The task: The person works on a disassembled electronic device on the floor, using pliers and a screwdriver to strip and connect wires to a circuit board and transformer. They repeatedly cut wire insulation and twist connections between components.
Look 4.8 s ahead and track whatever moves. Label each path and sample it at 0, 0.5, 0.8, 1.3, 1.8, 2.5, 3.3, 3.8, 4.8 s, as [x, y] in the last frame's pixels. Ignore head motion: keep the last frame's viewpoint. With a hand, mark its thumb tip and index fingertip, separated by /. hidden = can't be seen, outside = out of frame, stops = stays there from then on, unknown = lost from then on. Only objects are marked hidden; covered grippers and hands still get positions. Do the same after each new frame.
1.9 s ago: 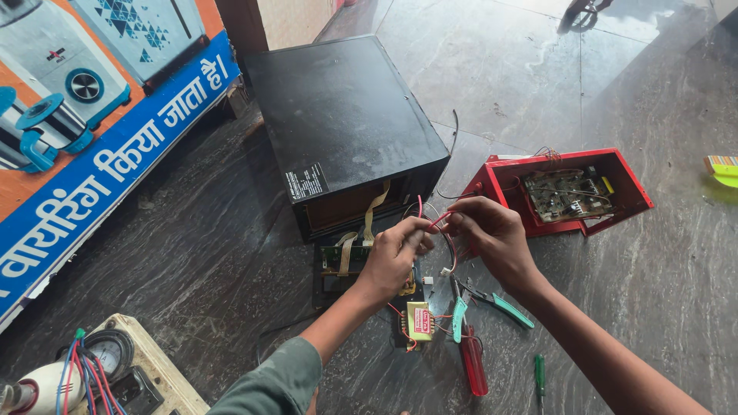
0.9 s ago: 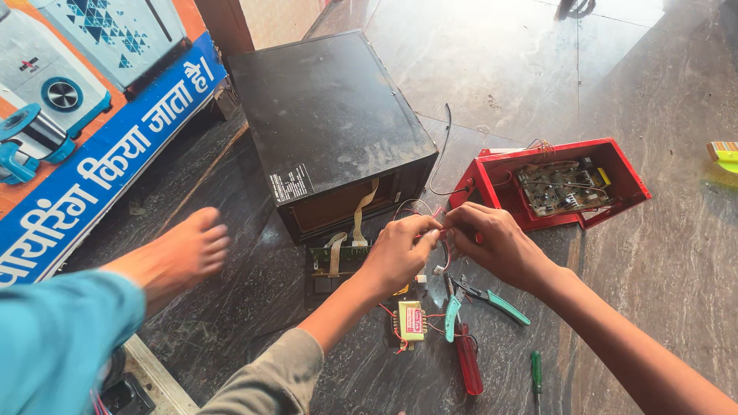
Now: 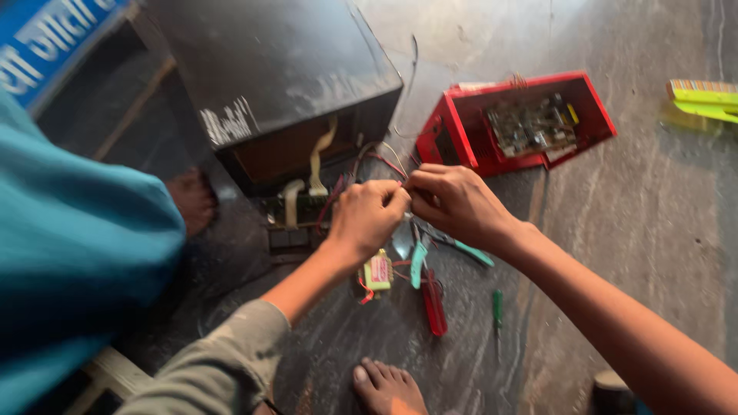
pair of red wires: [404, 186] [417, 187] [403, 190] [388, 176] [411, 184] [438, 204] [420, 177] [436, 177] [427, 179]
left hand: [404, 189]/[399, 202] [416, 188]/[404, 205] [399, 193]/[389, 215] [388, 178]/[386, 196] [403, 180]/[396, 197] [435, 208]/[435, 201] [414, 177]/[408, 181] [434, 179]/[432, 187] [423, 181]/[417, 191]
right hand: [411, 200]/[413, 194] [423, 194]/[429, 192] [406, 199]/[413, 198] [395, 189]/[402, 183] [414, 190]/[427, 192] [450, 202]/[441, 207] [432, 176]/[421, 174] [442, 178]/[449, 173] [438, 188]/[432, 179]

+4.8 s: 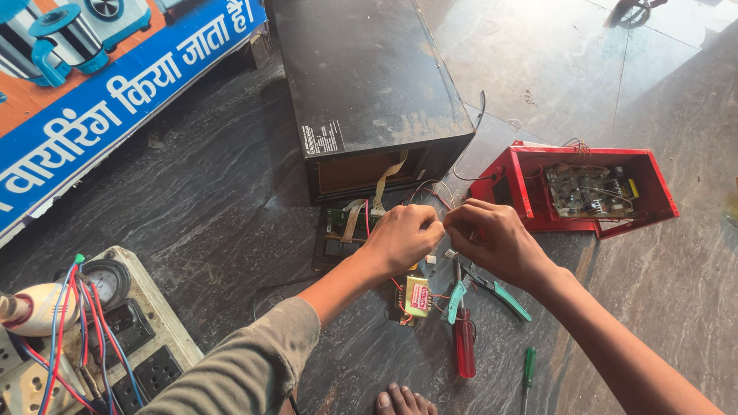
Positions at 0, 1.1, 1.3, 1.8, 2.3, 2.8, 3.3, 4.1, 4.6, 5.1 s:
teal-handled wire stripper: [472, 281] [472, 281] [472, 281] [472, 280] [508, 194] [471, 197] [449, 187] [439, 213] [443, 214] [463, 213]
pair of red wires: [444, 224] [448, 219] [434, 220] [425, 201] [415, 177] [401, 187] [400, 186] [422, 182] [421, 188] [437, 186]
left hand: [439, 224]/[433, 233] [448, 222]/[441, 230] [429, 219]/[427, 222] [421, 203]/[433, 203] [412, 183]/[416, 180] [401, 188]/[401, 187] [402, 191]/[401, 188] [420, 187]/[423, 187] [428, 191]/[412, 212] [450, 181]/[440, 199]
right hand: [452, 234]/[448, 225] [449, 231]/[451, 218] [448, 221]/[440, 217] [492, 297]/[494, 262] [518, 229]/[527, 226] [471, 246]/[454, 199] [448, 241]/[435, 173] [446, 245]/[424, 203] [441, 250]/[422, 212] [465, 256]/[444, 213]

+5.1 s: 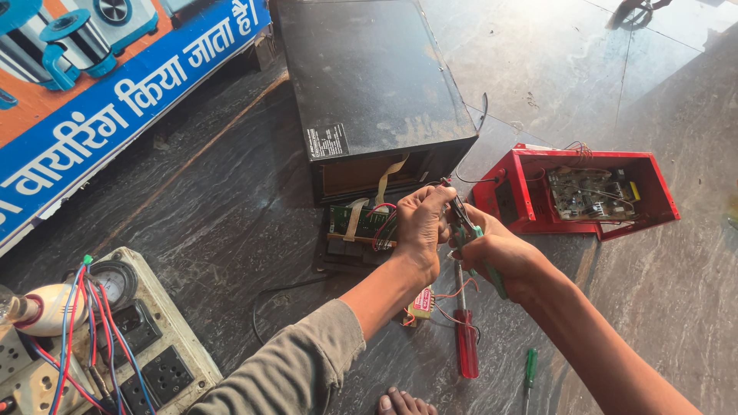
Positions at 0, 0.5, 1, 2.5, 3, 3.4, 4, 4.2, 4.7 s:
teal-handled wire stripper: [464, 219] [502, 220] [501, 226] [458, 224] [481, 231] [481, 244] [492, 255] [507, 251] [412, 239]
pair of red wires: [438, 191] [421, 200] [435, 188] [413, 197] [428, 204] [446, 217] [380, 260] [368, 276] [368, 276]
left hand: [450, 187]/[440, 204] [438, 199]/[437, 218] [451, 175]/[443, 208] [419, 200]/[419, 217] [440, 205]/[436, 207] [462, 228]/[451, 192] [475, 242]/[473, 247] [495, 295]/[500, 291] [323, 264]/[330, 286]
right hand: [465, 261]/[444, 218] [484, 219]/[493, 202] [482, 243]/[487, 216] [452, 233]/[457, 214] [470, 269]/[451, 220] [476, 276]/[465, 224] [502, 292]/[479, 253] [519, 284]/[490, 244] [425, 259]/[411, 244]

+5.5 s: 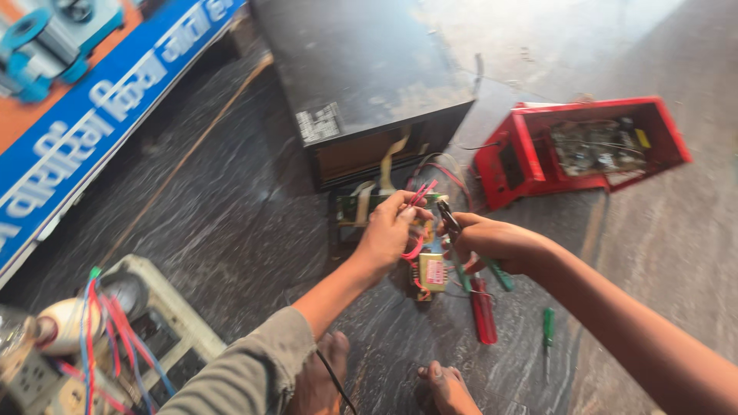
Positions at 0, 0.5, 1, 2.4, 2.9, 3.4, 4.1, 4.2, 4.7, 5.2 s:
teal-handled wire stripper: [452, 227] [465, 215] [458, 219] [455, 211] [456, 209] [457, 210] [458, 210] [458, 209] [470, 209] [461, 207]
pair of red wires: [420, 198] [448, 186] [444, 189] [436, 181] [436, 180] [438, 180] [440, 178] [440, 178] [451, 178] [442, 179]
left hand: [411, 209]/[423, 204] [448, 194]/[455, 185] [441, 200]/[450, 186] [437, 187]/[440, 185] [438, 185]/[444, 180] [442, 184]/[444, 184] [442, 183]/[445, 182] [443, 183]/[446, 181] [451, 185]/[455, 178] [443, 186]/[448, 183]
right hand: [460, 254]/[435, 232] [459, 238]/[440, 206] [456, 241]/[436, 208] [454, 236]/[430, 208] [455, 235]/[433, 201] [444, 226]/[437, 214] [455, 237]/[432, 201] [456, 236]/[437, 196] [464, 238]/[440, 196] [454, 231]/[439, 208]

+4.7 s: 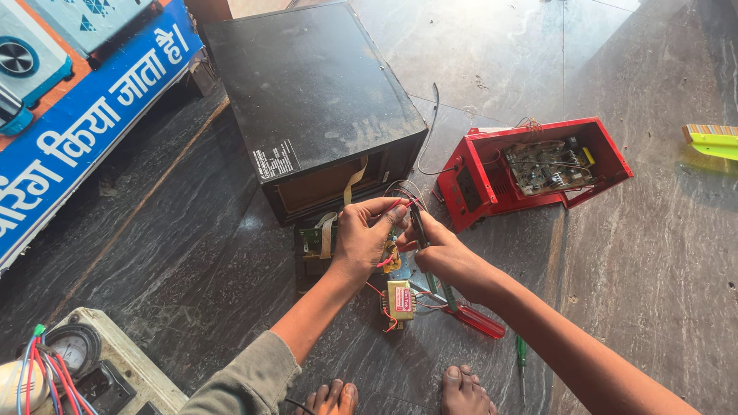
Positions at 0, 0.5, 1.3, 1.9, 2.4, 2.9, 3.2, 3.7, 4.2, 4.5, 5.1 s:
teal-handled wire stripper: [421, 233] [412, 231] [402, 230] [398, 225] [388, 234] [391, 220] [399, 236] [445, 259] [429, 252] stops
pair of red wires: [404, 203] [395, 204] [387, 203] [384, 200] [372, 215] [385, 225] [374, 222] [401, 215] [417, 215] [430, 224] [391, 220]
left hand: [404, 209]/[409, 202] [396, 211]/[401, 207] [389, 208]/[396, 204] [385, 203]/[392, 202] [370, 207]/[377, 217] [395, 220]/[403, 241] [378, 229]/[384, 240] [395, 225]/[403, 226] [399, 225]/[412, 219] [415, 223]/[413, 243] [373, 228]/[384, 238]
right hand: [422, 262]/[396, 220] [413, 255]/[397, 232] [412, 254]/[389, 227] [392, 250]/[395, 237] [405, 235]/[402, 232] [404, 228]/[418, 223] [423, 251]/[435, 232] [460, 237]/[460, 224] [431, 215]/[427, 203] [445, 211]/[446, 202] [440, 226]/[435, 210]

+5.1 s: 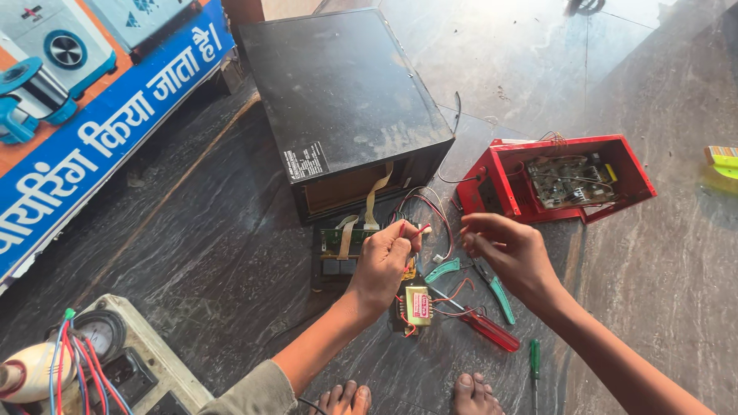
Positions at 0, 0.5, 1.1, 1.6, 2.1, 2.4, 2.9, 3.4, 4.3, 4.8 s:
teal-handled wire stripper: [475, 269] [475, 269] [475, 269] [470, 274] [480, 275] [480, 275] [480, 275] [470, 273] [501, 250] [485, 269]
pair of red wires: [420, 232] [430, 235] [426, 237] [423, 245] [368, 259] [348, 271] stops
yellow transformer: [417, 304] [417, 304] [417, 304] [417, 304] [421, 306] [420, 305] [428, 316] [429, 304] [425, 308] [423, 308]
left hand: [405, 239]/[415, 250] [413, 242]/[423, 254] [410, 241]/[423, 248] [431, 253]/[430, 236] [354, 225]/[353, 227] [369, 318]/[368, 327] [414, 280]/[421, 278] [434, 314]/[441, 307] [425, 314]/[405, 291] [379, 288]/[379, 285]
right hand: [469, 241]/[464, 223] [447, 235]/[441, 228] [467, 207]/[459, 215] [479, 293]/[477, 278] [402, 344]/[388, 319] [418, 343]/[406, 343] [431, 306]/[428, 305] [465, 271]/[462, 271] [491, 276]/[492, 271] [496, 284]/[508, 254]

